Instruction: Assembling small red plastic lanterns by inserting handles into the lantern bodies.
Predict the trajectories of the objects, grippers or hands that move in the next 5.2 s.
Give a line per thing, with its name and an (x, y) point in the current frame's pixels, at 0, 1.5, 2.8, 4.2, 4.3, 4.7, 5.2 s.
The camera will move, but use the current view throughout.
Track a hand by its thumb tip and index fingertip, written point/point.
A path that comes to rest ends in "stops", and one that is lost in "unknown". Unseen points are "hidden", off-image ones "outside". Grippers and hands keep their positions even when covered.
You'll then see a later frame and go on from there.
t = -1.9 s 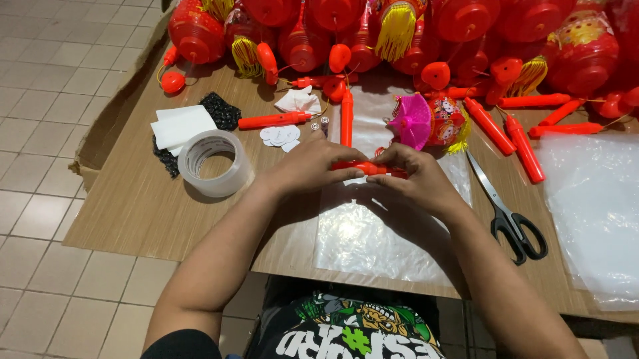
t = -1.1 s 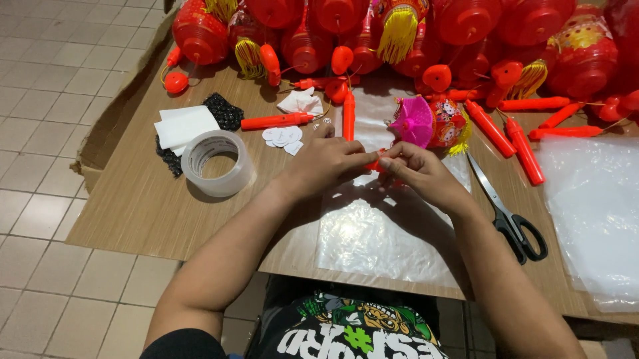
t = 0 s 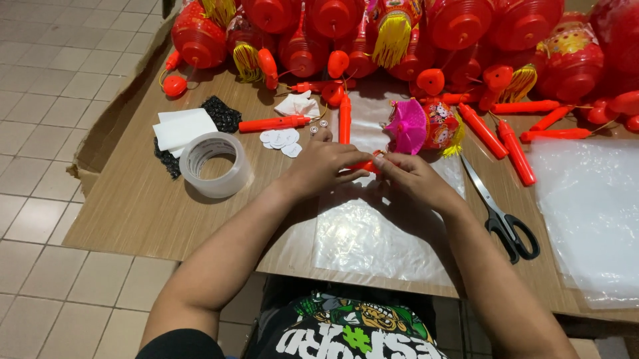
red lantern handle: (363, 166) (367, 163) (365, 162) (364, 176) (364, 180) (426, 123) (438, 117)
left hand: (371, 174)/(370, 158) (371, 171)/(367, 157) (372, 170)/(370, 157) (291, 122)/(291, 116) (294, 117)/(295, 112) (322, 118)/(316, 104) (336, 135)/(328, 129)
right hand: (373, 160)/(366, 178) (377, 163)/(369, 164) (370, 166)/(363, 160) (368, 193)/(392, 186) (370, 196)/(392, 190) (413, 149)/(429, 132) (429, 135)/(440, 124)

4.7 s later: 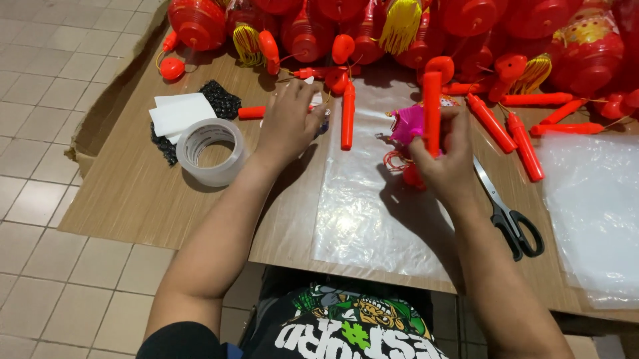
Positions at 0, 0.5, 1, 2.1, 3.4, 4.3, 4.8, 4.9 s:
red lantern handle: (432, 113) (445, 107) (454, 104) (453, 105) (454, 103) (442, 109) (476, 102) (479, 100)
small lantern with pink top: (417, 125) (417, 125) (417, 125) (417, 125) (417, 125) (415, 128) (428, 121) (431, 119)
pair of batteries: (324, 121) hidden hidden (263, 80) (260, 83) (259, 89) stops
red lantern handle: (347, 116) (347, 116) (347, 116) (347, 116) (347, 116) (339, 99) (330, 130) (330, 130)
left hand: (323, 106)/(318, 91) (337, 123)/(329, 117) (267, 65)/(268, 74) (274, 87)/(266, 81) (276, 91)/(257, 55) (332, 124)/(330, 117) (356, 154)/(338, 136) (354, 150)/(337, 129)
right hand: (417, 140)/(435, 123) (436, 125)/(447, 114) (442, 124)/(452, 121) (442, 125)/(452, 122) (426, 120)/(451, 112) (426, 128)/(438, 121) (446, 110)/(452, 113) (449, 110)/(452, 102)

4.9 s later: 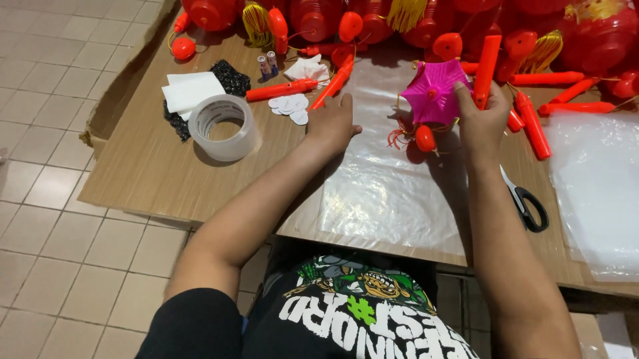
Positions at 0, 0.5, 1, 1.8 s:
red lantern handle: (486, 71) (505, 69) (514, 66) (527, 62)
small lantern with pink top: (437, 92) (447, 89) (453, 85) (464, 80)
left hand: (360, 128)/(344, 107) (359, 94)/(348, 86) (360, 83)/(353, 69) (358, 115)/(358, 87)
right hand: (457, 81)/(459, 74) (473, 79)/(483, 97) (480, 76)/(491, 96) (492, 72)/(498, 85)

